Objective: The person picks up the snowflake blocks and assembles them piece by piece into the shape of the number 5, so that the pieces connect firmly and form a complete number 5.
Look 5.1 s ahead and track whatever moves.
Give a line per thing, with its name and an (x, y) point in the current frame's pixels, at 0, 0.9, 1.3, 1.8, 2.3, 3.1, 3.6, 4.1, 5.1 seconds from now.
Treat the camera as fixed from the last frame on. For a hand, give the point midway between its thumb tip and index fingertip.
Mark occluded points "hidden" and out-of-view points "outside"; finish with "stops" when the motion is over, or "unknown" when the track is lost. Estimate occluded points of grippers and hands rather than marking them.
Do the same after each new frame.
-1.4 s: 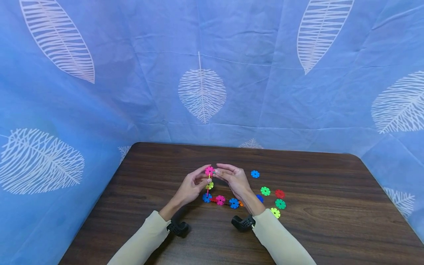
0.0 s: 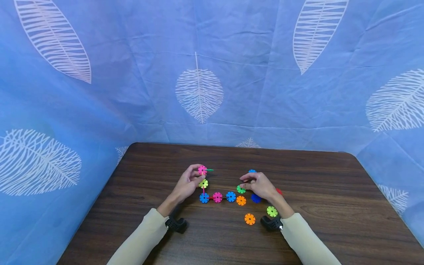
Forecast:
light green snowflake block: (241, 189) (242, 189) (241, 185) (234, 177) (223, 172) stops
right hand: (245, 183) (246, 188) (246, 185) (238, 176) (228, 170) stops

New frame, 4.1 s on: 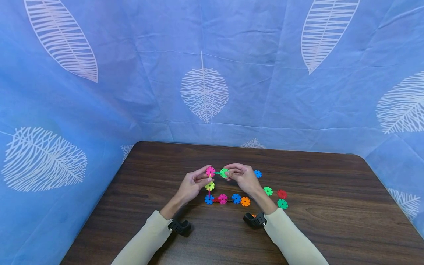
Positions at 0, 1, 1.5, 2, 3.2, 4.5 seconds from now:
dark green snowflake block: (217, 173) (218, 173) (215, 174) (213, 172) (209, 169) (210, 171)
light green snowflake block: (224, 173) (224, 174) (221, 174) (220, 172) (216, 168) (216, 169)
orange snowflake block: (246, 202) (246, 202) (246, 202) (246, 202) (246, 201) (241, 179)
right hand: (230, 170) (230, 171) (228, 170) (235, 170) (249, 201) (245, 178)

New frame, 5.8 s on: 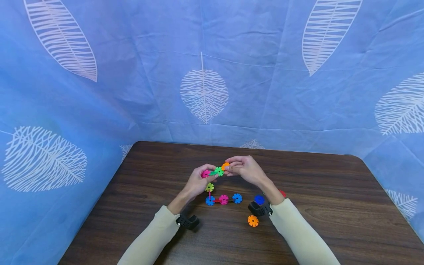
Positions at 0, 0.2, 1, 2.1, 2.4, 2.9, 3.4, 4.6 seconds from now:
light green snowflake block: (219, 172) (219, 171) (218, 171) (218, 171) (220, 172) (217, 171) (211, 168) (208, 173)
orange snowflake block: (225, 166) (225, 166) (223, 165) (222, 166) (222, 165) (220, 165) (214, 161) (208, 164)
left hand: (224, 173) (223, 172) (223, 172) (223, 172) (222, 170) (219, 170) (215, 167) (214, 168)
right hand: (230, 165) (229, 163) (227, 163) (226, 163) (227, 162) (244, 166) (254, 188) (258, 221)

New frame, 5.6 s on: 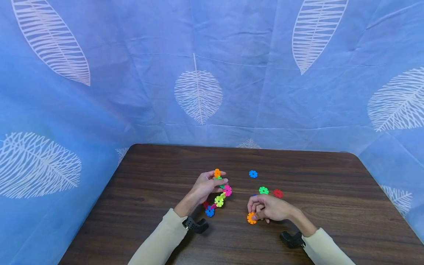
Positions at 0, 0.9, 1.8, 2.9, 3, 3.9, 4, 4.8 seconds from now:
orange snowflake block: (252, 218) (244, 189) (221, 163) (221, 163) (220, 163) (219, 167) stops
left hand: (231, 177) (220, 172) (225, 171) (228, 172) stops
right hand: (256, 215) (249, 187) (228, 162) (227, 161) (227, 161) (226, 165) stops

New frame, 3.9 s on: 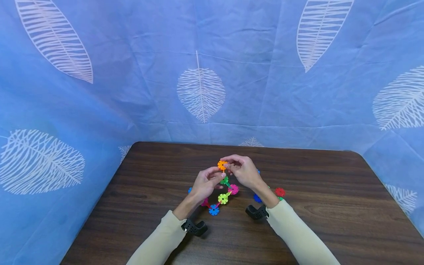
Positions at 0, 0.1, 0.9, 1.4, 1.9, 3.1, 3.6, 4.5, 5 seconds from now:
light green snowflake block: (225, 180) (224, 181) (224, 181) (224, 180) (224, 179) (217, 181) (216, 181) (218, 181) (220, 181)
orange snowflake block: (222, 165) (222, 165) (222, 165) (221, 165) (221, 165) (213, 168) (211, 168) (215, 167) (217, 167)
light blue snowflake block: (256, 172) (256, 172) (256, 172) (256, 172) (256, 172) (256, 172) (255, 172) (253, 171) (241, 164)
left hand: (230, 172) (230, 172) (231, 172) (231, 170) (229, 170) (219, 168) (218, 168) (221, 167) (223, 167)
right hand: (229, 163) (228, 163) (228, 163) (228, 163) (227, 162) (262, 165) (260, 171) (259, 169) (246, 162)

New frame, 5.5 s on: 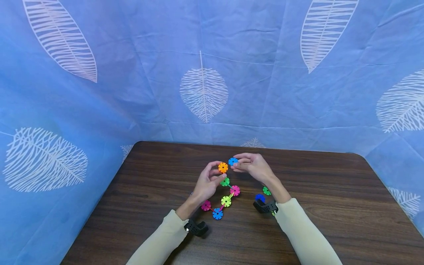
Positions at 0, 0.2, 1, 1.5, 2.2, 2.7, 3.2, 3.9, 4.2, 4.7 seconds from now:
orange snowflake block: (223, 168) (224, 168) (224, 168) (224, 167) (223, 168) (224, 167) (222, 166) (213, 168) stops
light blue snowflake block: (233, 162) (232, 163) (230, 161) (229, 161) (228, 161) (228, 159) (226, 159) (215, 160) stops
left hand: (228, 168) (229, 169) (231, 169) (230, 168) (229, 168) (231, 167) (229, 167) (220, 167) stops
right hand: (239, 161) (238, 161) (233, 160) (234, 160) (232, 162) (232, 160) (236, 161) (254, 176) (263, 181) (273, 188)

